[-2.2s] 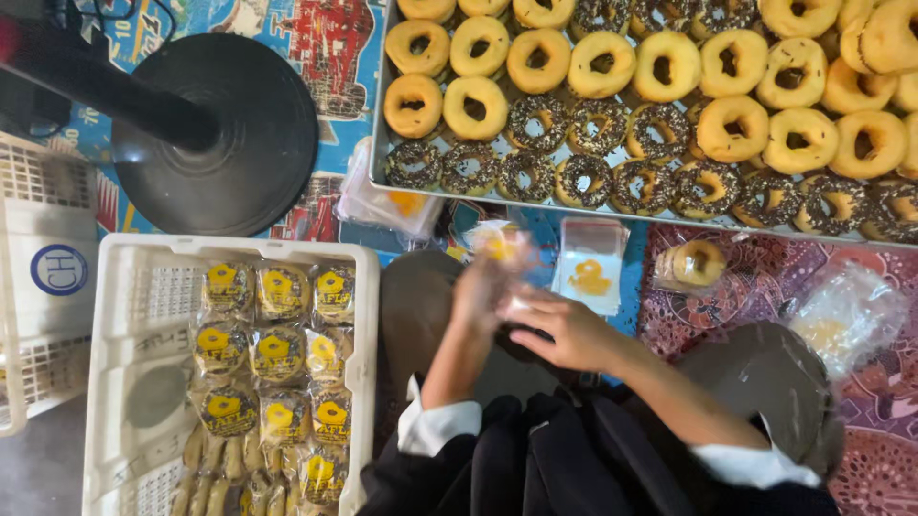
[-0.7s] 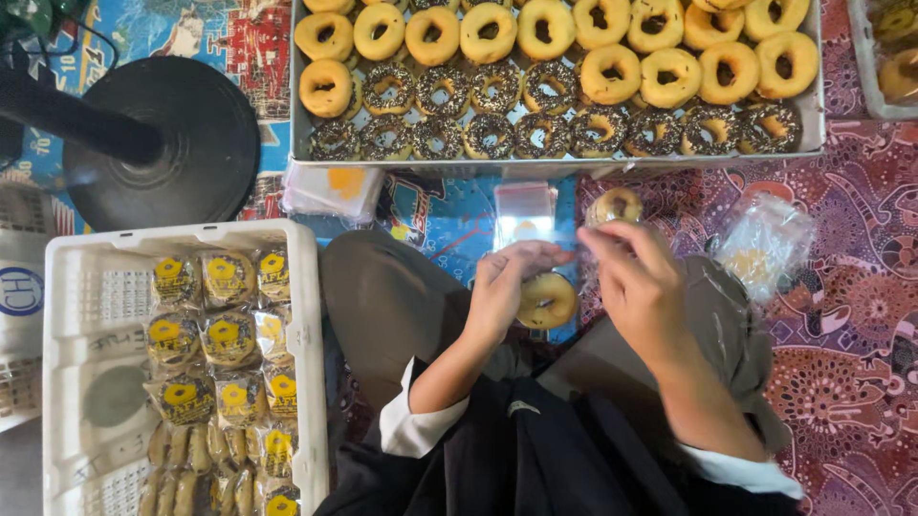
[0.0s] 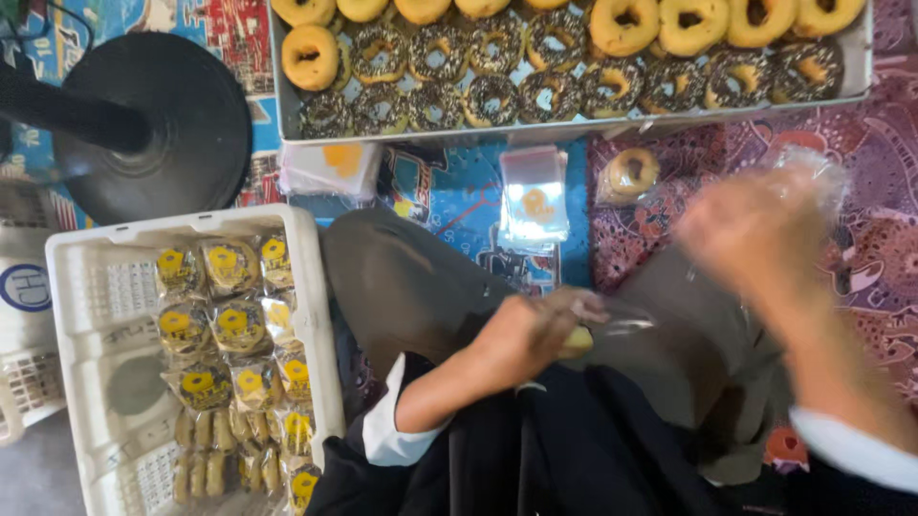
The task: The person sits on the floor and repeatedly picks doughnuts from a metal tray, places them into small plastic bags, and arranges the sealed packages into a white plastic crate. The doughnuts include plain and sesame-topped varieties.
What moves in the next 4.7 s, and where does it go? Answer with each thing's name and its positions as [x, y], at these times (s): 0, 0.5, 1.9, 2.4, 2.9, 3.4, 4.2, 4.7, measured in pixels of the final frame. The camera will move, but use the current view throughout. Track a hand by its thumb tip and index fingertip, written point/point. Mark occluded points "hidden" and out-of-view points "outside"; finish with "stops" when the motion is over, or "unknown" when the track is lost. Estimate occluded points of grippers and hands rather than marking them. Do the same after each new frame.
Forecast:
chocolate sprinkled doughnut: [572, 341] [564, 354] [442, 262] [631, 183] [253, 402] [225, 434] [250, 448] [250, 448]
clear bag with yellow logo: [585, 327] [576, 335] [442, 261] [632, 181] [250, 404] [224, 435] [250, 448] [250, 448]
bagged doughnut: [631, 172] [631, 172] [631, 172] [614, 170] [219, 440] [205, 472] hidden hidden
pair of bagged doughnuts: [614, 188] [614, 188] [614, 188] [614, 188] [614, 188] [591, 197] [381, 416] [179, 448]
left hand: [584, 325]/[583, 319] [562, 326]/[585, 311] [429, 289]/[424, 279] [593, 191]/[591, 177] [251, 414]/[224, 387] [229, 432]/[242, 441] [343, 395]/[374, 351] [175, 451]/[155, 438]
right hand: [643, 282]/[646, 280] [696, 206]/[701, 210] [471, 264]/[470, 257] [644, 187]/[637, 182] [467, 355]/[446, 356] [601, 194]/[617, 179] [424, 408]/[402, 410] [506, 337]/[502, 309]

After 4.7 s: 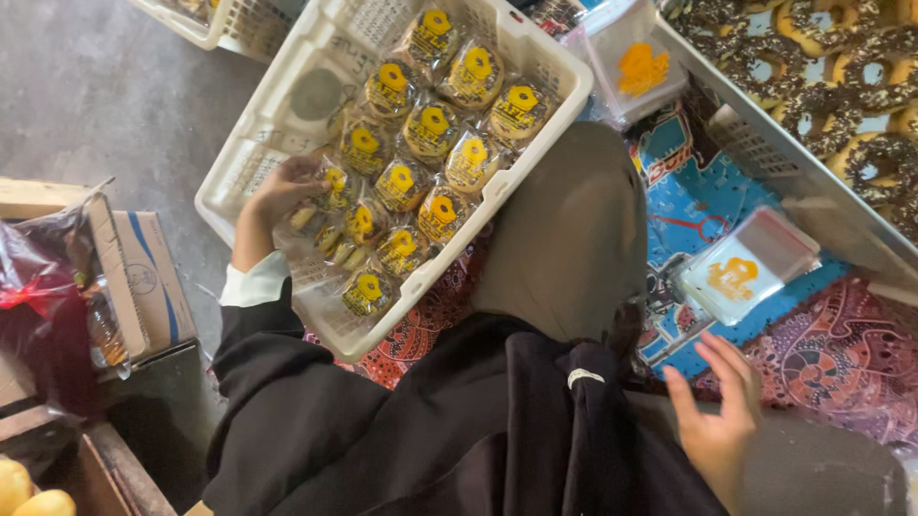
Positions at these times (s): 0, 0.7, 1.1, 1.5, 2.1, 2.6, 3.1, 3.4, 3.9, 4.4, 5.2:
pair of bagged doughnuts: [330, 186] [349, 207] stops
chocolate sprinkled doughnut: outside outside outside outside outside [875, 391] outside [888, 446] [805, 492] [655, 253] [887, 376]
clear bag with yellow logo: hidden [744, 310] [786, 306] [782, 249] [831, 252] [862, 321] [851, 340] [837, 413] [754, 466] [641, 250] [887, 376]
left hand: [325, 186]/[316, 162] [720, 306]/[783, 246] [764, 274]/[751, 243] [767, 215]/[787, 236] [804, 214]/[846, 231] [853, 321]/[877, 279] [815, 347]/[800, 280] [805, 370]/[811, 378] [788, 462]/[807, 480] [587, 268]/[582, 264] [726, 311]/[778, 251]
right hand: [670, 371]/[699, 350] [748, 279]/[770, 257] [773, 301]/[789, 281] outside outside [816, 374]/[808, 347] [824, 382]/[886, 380] [875, 416]/[894, 397] [686, 456]/[701, 430] [638, 285]/[639, 279] [775, 269]/[782, 253]

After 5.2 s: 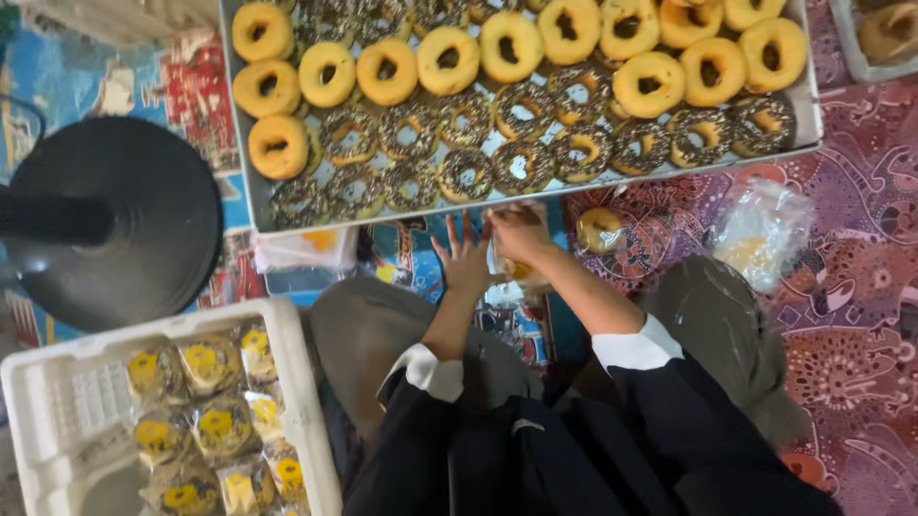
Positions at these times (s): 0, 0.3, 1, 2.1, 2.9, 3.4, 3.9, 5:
chocolate sprinkled doughnut: [648, 85] [648, 85] [621, 136] [535, 389] [465, 409] [431, 378] [603, 221] [594, 222]
clear bag with yellow logo: [519, 261] [524, 266] [445, 250] [529, 385] [466, 407] [433, 376] [603, 221] [594, 222]
chocolate sprinkled doughnut: [710, 72] [710, 72] [710, 72] [710, 72] [710, 72] [710, 72] [710, 72] [690, 86]
clear bag with yellow logo: hidden hidden hidden hidden hidden hidden [519, 258] [448, 286]
left hand: [512, 279]/[489, 219] [514, 261]/[467, 220] [420, 236]/[450, 221] [524, 343]/[546, 338] [465, 361]/[468, 355] [417, 393]/[415, 376] [513, 273]/[493, 227] [423, 258]/[451, 248]
right hand: [499, 232]/[490, 220] [517, 260]/[515, 241] [636, 161]/[620, 142] [573, 335]/[552, 319] [524, 335]/[511, 330] [470, 364]/[466, 351] [603, 213]/[617, 198] [689, 109]/[690, 98]

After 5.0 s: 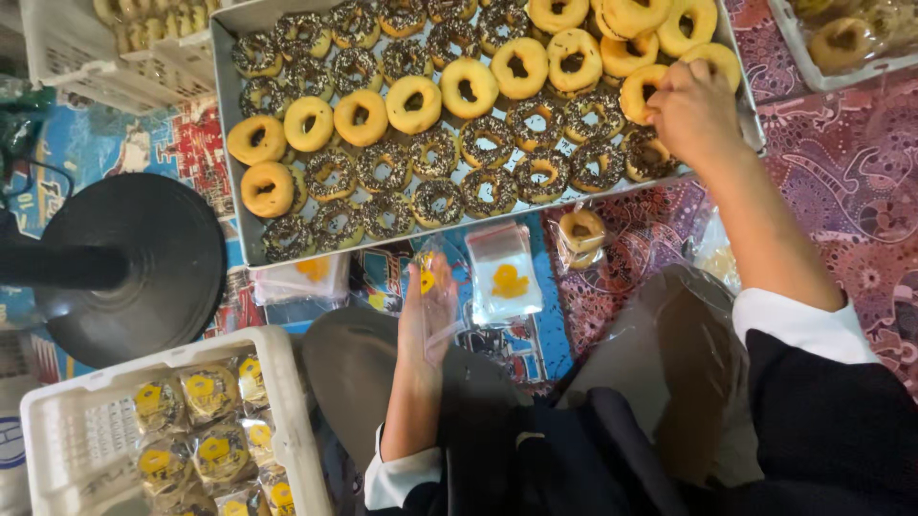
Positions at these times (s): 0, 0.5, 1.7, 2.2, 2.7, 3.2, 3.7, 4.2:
chocolate sprinkled doughnut: [648, 95] [544, 298] hidden [448, 346] [514, 272] [580, 238] stops
clear bag with yellow logo: [433, 294] [519, 240] [564, 383] [451, 339] [514, 271] [580, 238] stops
clear bag with yellow logo: hidden hidden hidden hidden hidden [495, 262] [502, 269] [434, 281]
left hand: [408, 268]/[436, 257] [468, 210]/[499, 192] [550, 425]/[559, 412] [417, 365]/[416, 360] [496, 300]/[484, 281] [495, 264]/[476, 229] [495, 280]/[451, 232] [411, 266]/[444, 263]
right hand: [655, 116]/[655, 106] [575, 289]/[545, 264] [648, 338]/[639, 258] [481, 323]/[476, 321] [531, 275]/[536, 259] [533, 229]/[531, 217] [481, 261]/[483, 255] [635, 29]/outside

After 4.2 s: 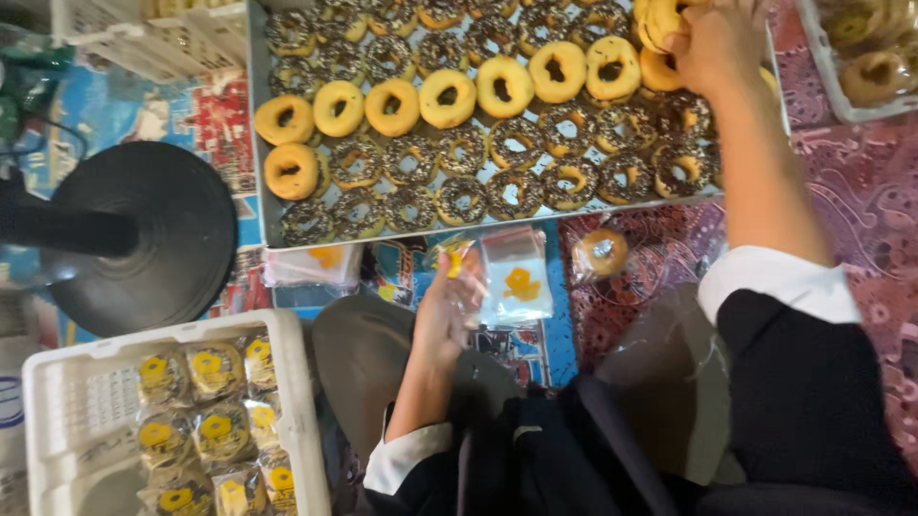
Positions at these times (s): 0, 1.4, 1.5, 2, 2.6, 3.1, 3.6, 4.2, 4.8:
chocolate sprinkled doughnut: [590, 249] [590, 249] [590, 249] [590, 249] [590, 249] [590, 249] [590, 249] [590, 249] [579, 266]
clear bag with yellow logo: [590, 249] [590, 249] [590, 249] [590, 249] [590, 249] [590, 249] [590, 249] [590, 249] [579, 266]
chocolate sprinkled doughnut: [598, 233] [598, 233] [598, 233] [598, 233] [598, 233] [598, 233] [598, 233] [576, 260] [578, 273]
clear bag with yellow logo: [598, 233] [598, 233] [598, 233] [598, 233] [598, 233] [598, 233] [598, 233] [576, 260] [578, 273]
chocolate sprinkled doughnut: [602, 252] [602, 252] [602, 252] [602, 252] [602, 252] [599, 274] [377, 439] outside outside
clear bag with yellow logo: [602, 252] [602, 252] [602, 252] [602, 252] [602, 252] [599, 274] [377, 439] outside outside
chocolate sprinkled doughnut: [680, 20] [529, 360] [544, 387] [530, 441] [425, 367] [623, 280] [354, 443] outside outside
clear bag with yellow logo: [459, 272] [524, 358] [541, 384] [528, 441] [425, 368] [623, 280] [352, 445] outside outside
left hand: [439, 256]/[470, 256] [504, 336]/[524, 331] [521, 364]/[535, 361] [516, 417]/[535, 406] [423, 400]/[416, 388] [592, 292]/[581, 271] [342, 506]/[318, 452] outside outside
right hand: [674, 39]/[694, 4] [541, 338]/[532, 324] [556, 354]/[546, 341] [527, 423]/[524, 402] [452, 372]/[453, 358] [638, 280]/[629, 260] [510, 425]/[484, 417] [573, 254]/[578, 249] [556, 282]/[571, 276]

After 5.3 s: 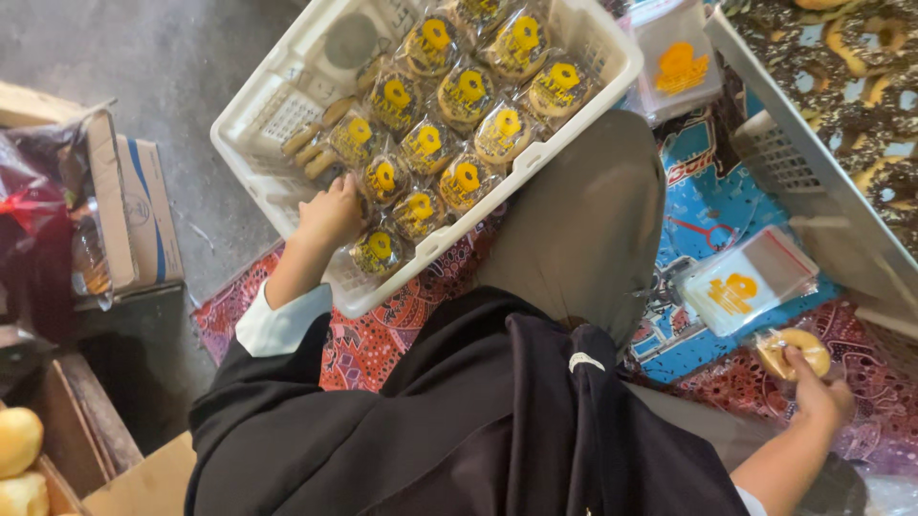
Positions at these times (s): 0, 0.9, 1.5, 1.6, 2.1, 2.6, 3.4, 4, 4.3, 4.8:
white plastic crate: [423, 122] [423, 122] [423, 122] [423, 122] [419, 105] [429, 112] [397, 74] [370, 56] [307, 12] outside
chocolate sprinkled doughnut: [779, 357] [465, 241] [298, 160] [299, 151] hidden hidden hidden hidden hidden hidden
clear bag with yellow logo: [779, 357] [465, 241] [298, 160] [299, 151] hidden hidden hidden hidden hidden hidden
chocolate sprinkled doughnut: [798, 354] [475, 220] [292, 138] [296, 128] [287, 141] stops
clear bag with yellow logo: [798, 354] [475, 220] [292, 138] [296, 128] [287, 141] stops
chocolate sprinkled doughnut: [351, 212] [333, 196] stops
clear bag with yellow logo: [351, 212] [333, 196] stops
left hand: [357, 215]/[350, 171] [443, 232]/[453, 176] [307, 163]/[304, 132] [306, 160]/[297, 124] [277, 200]/[279, 208] [301, 215]/[300, 211] [267, 219]/[267, 212] [230, 235]/[230, 228] [94, 146]/[96, 136] [127, 19]/[120, 24]
right hand: [792, 342]/[811, 354] [531, 323]/[538, 301] [585, 273]/[598, 255] [595, 247]/[605, 232] [594, 8]/[607, 12] [598, 32]/[606, 47] outside outside outside outside

